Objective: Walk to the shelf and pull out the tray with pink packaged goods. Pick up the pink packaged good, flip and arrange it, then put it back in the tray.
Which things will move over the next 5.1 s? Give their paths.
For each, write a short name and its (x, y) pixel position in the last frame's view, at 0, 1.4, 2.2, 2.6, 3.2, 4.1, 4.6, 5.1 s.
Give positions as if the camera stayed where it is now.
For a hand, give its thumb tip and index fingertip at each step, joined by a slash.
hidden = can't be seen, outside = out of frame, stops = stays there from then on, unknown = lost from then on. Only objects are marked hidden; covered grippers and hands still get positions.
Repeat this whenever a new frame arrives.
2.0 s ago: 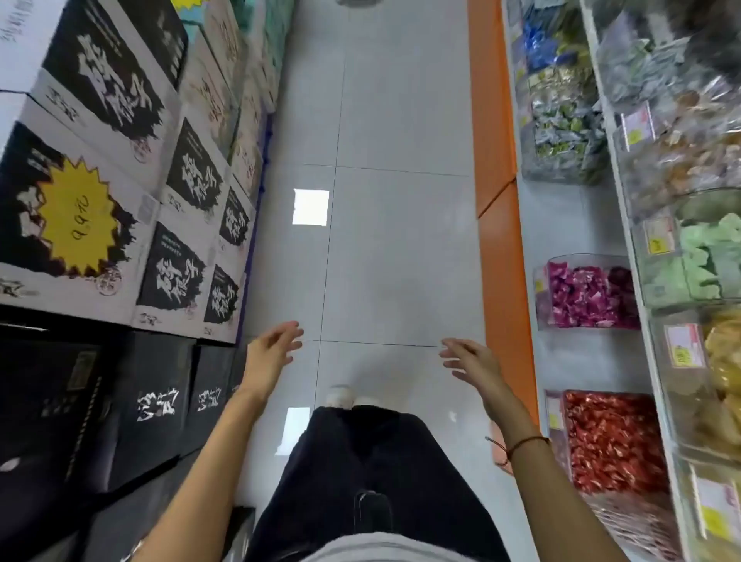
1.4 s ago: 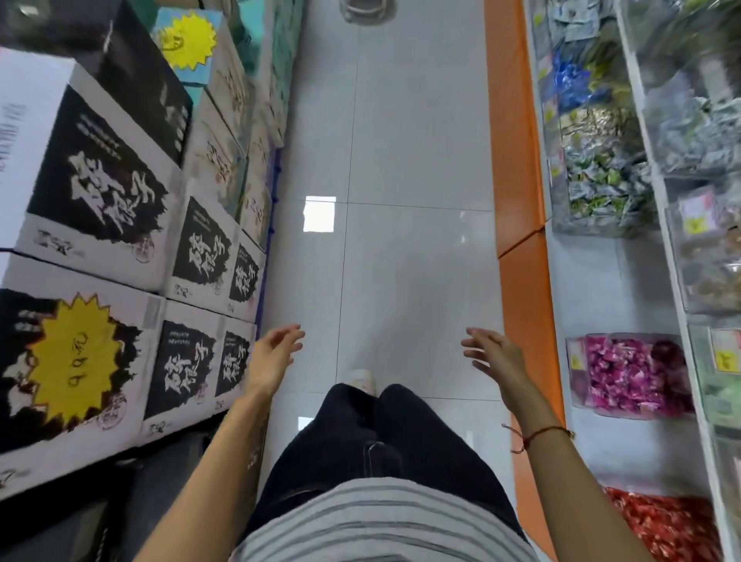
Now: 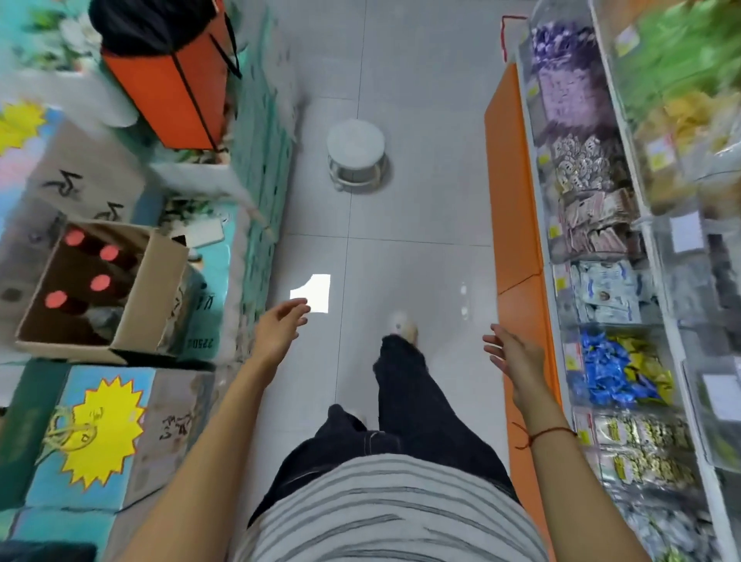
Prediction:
clear plastic tray of pink packets: (570, 99) (570, 99) (568, 99) (567, 103) (565, 103) (551, 97) stops
left hand: (304, 304)/(308, 300) outside (544, 74)/(554, 67) (549, 74)/(560, 72) (551, 69)/(559, 70) (543, 64)/(537, 69) (540, 65)/(555, 57) (535, 63)/(543, 59)
right hand: (495, 328)/(491, 327) outside/(538, 3) (554, 115)/(578, 116) (562, 121)/(576, 120) (567, 126)/(581, 125) (556, 115)/(559, 116) (555, 120)/(571, 113) (525, 69)/(535, 67)

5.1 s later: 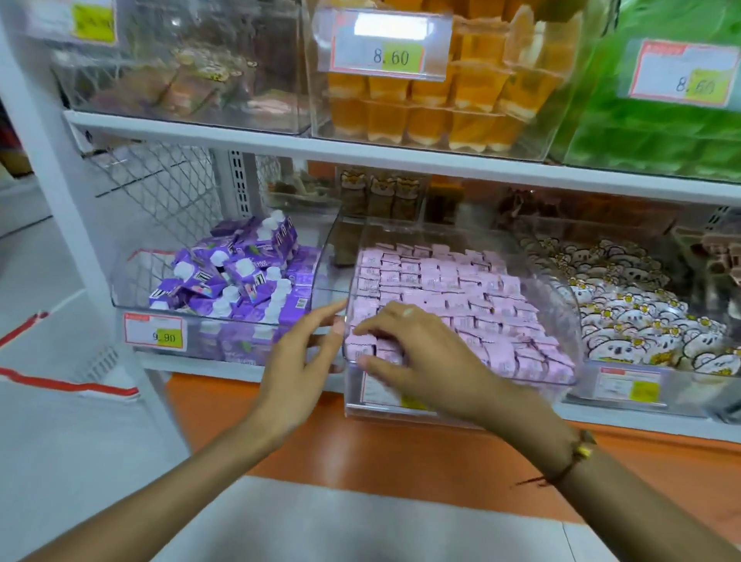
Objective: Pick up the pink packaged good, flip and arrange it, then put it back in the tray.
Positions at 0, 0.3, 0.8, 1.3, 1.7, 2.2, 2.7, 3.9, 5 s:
pink snack packet: (361, 348) (363, 344) (389, 259) (374, 281) (358, 290) (345, 322) (369, 319) (361, 342) (361, 349)
left hand: (341, 324)/(351, 300) (340, 328)/(350, 305) (373, 323)/(341, 258) (356, 271)/(364, 296) (339, 289)/(332, 263) (331, 302)/(339, 272) (367, 293)/(375, 272) (350, 314)/(360, 294) (360, 333)/(354, 281)
right hand: (353, 356)/(349, 327) (349, 341)/(354, 337) (430, 210)/(414, 220) (391, 250)/(378, 255) (393, 261)/(375, 292) (387, 353)/(379, 337) (395, 341)/(389, 343) (354, 347)/(356, 331) (348, 341)/(347, 313)

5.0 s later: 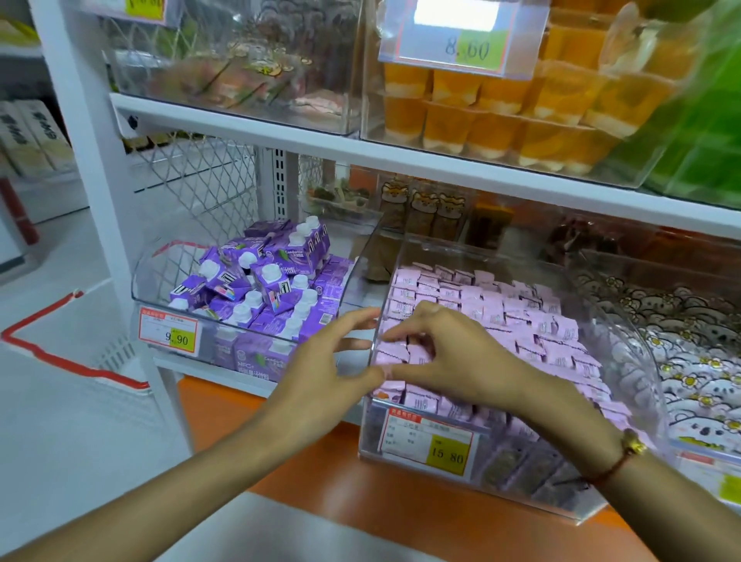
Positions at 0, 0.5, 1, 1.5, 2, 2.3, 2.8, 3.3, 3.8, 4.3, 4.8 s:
pink snack packet: (391, 353) (397, 348) (451, 290) (416, 303) (416, 317) (408, 301) (403, 333) (392, 360) stops
pink snack packet: hidden hidden hidden hidden hidden hidden hidden hidden (393, 340) (399, 321) (442, 306)
left hand: (387, 366)/(388, 305) (400, 358)/(391, 307) (420, 329)/(382, 250) (396, 302)/(395, 285) (399, 297)/(403, 287) (418, 306)/(398, 271) (408, 333)/(407, 304) (387, 343)/(382, 307) (397, 359)/(390, 321) (409, 348)/(392, 320) (420, 337)/(421, 275)
right hand: (372, 373)/(374, 339) (380, 348)/(376, 321) (498, 247)/(486, 239) (436, 307)/(454, 238) (419, 334)/(411, 303) (411, 330)/(406, 284) (385, 344)/(403, 288) (401, 361)/(380, 357) (388, 342)/(395, 335) (405, 294)/(411, 300) (489, 264)/(491, 264)

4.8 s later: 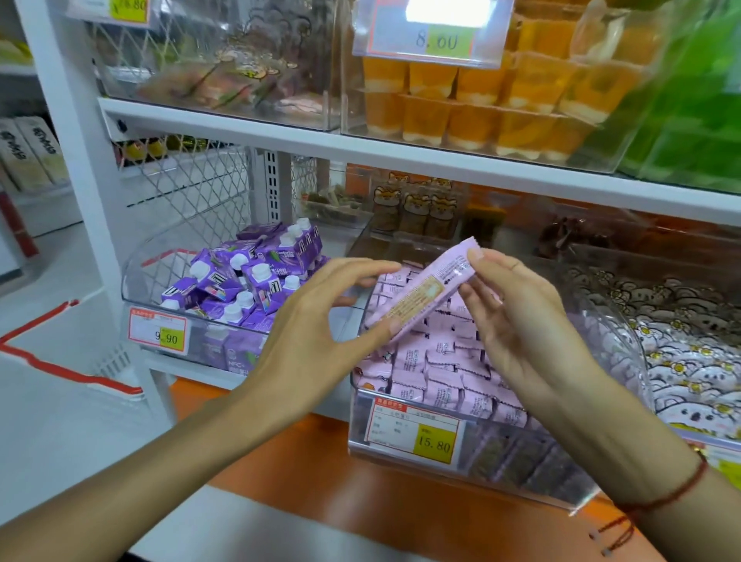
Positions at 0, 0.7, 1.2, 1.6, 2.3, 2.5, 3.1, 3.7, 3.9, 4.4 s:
pink snack packet: (421, 291) (400, 305) (414, 285) (380, 332) stops
pink snack packet: hidden hidden hidden hidden (388, 318) (384, 320) (387, 287) (392, 286) (375, 301) (407, 262)
left hand: (403, 324)/(402, 263) (369, 263)/(389, 298) (377, 330)/(380, 286) (369, 333)/(388, 300) (376, 316)/(377, 288) (375, 320)/(376, 288) (375, 323)/(374, 288) (353, 267)/(365, 266) (364, 272)/(373, 281) (377, 331)/(378, 295)
right hand: (470, 251)/(471, 251) (390, 313)/(388, 260) (406, 287)/(439, 244) (382, 323)/(387, 327) (378, 318)/(380, 306) (381, 320)/(383, 313) (405, 246)/(403, 255) (445, 256)/(431, 251) (373, 331)/(368, 276) (400, 269)/(434, 230)

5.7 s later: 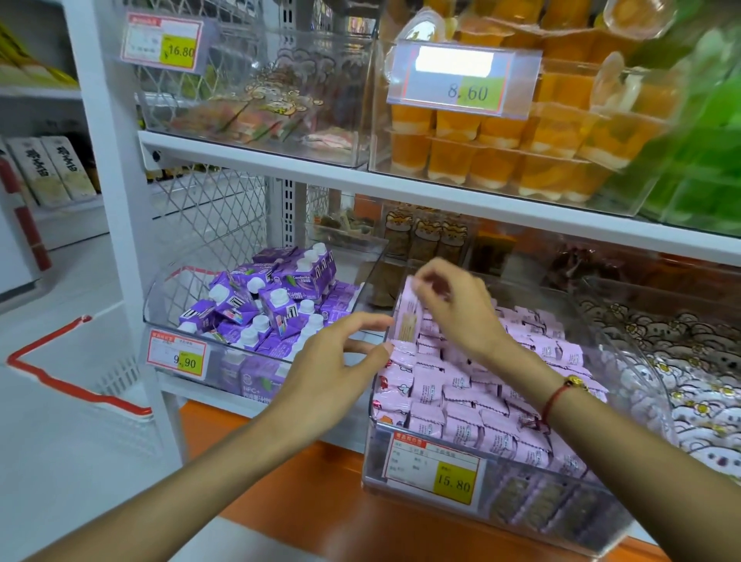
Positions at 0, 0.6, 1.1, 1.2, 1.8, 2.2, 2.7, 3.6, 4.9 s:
pink snack packet: (408, 313) (428, 308) (435, 305) (467, 288) (403, 336) stops
pink snack packet: hidden hidden hidden hidden hidden (410, 316) (416, 302) (441, 287) (409, 317)
left hand: (389, 342)/(401, 320) (398, 319)/(411, 297) (359, 285)/(382, 301) (380, 313)/(379, 299) (397, 354)/(395, 320) (400, 339)/(397, 305) (404, 316)/(402, 298) (421, 278)/(425, 291) (407, 317)/(402, 307)
right hand: (412, 280)/(410, 287) (474, 275)/(461, 278) (426, 322)/(433, 293) (444, 298)/(456, 283) (403, 330)/(402, 330) (412, 311)/(407, 299) (407, 304)/(410, 295) (425, 306)/(424, 256) (417, 316)/(400, 317)

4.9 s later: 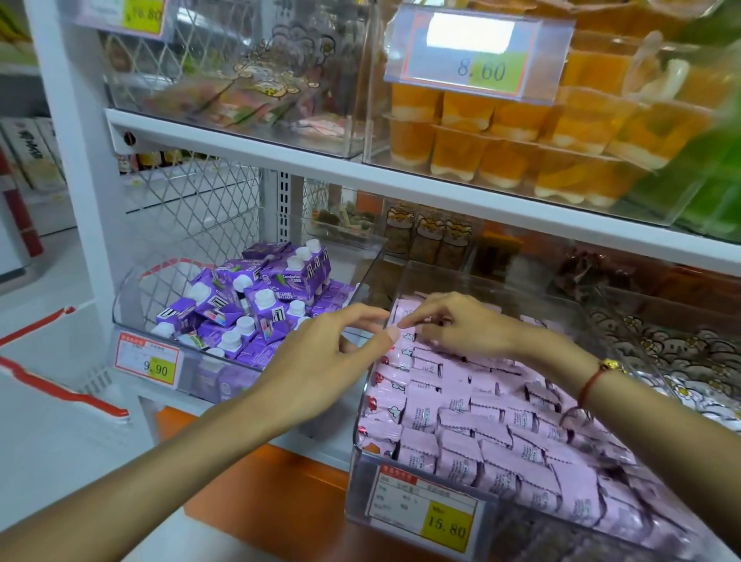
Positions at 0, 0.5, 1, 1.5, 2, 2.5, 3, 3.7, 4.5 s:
pink snack packet: hidden (409, 312) (405, 311) (452, 284) (423, 302) (467, 275) (405, 316) (405, 312) hidden
pink snack packet: hidden hidden hidden hidden hidden hidden hidden (412, 301) (418, 316)
left hand: (401, 331)/(397, 317) (394, 337)/(400, 321) (395, 335)/(399, 319) (419, 335)/(394, 251) (379, 284)/(382, 304) (397, 318)/(389, 299) (391, 337)/(397, 323) (391, 338)/(397, 324) (420, 317)/(431, 302)
right hand: (415, 325)/(395, 325) (401, 317)/(405, 305) (404, 310)/(415, 312) (490, 263)/(483, 263) (451, 293)/(467, 249) (446, 283)/(461, 274) (407, 312)/(408, 309) (406, 296)/(408, 297) (470, 292)/(449, 288)

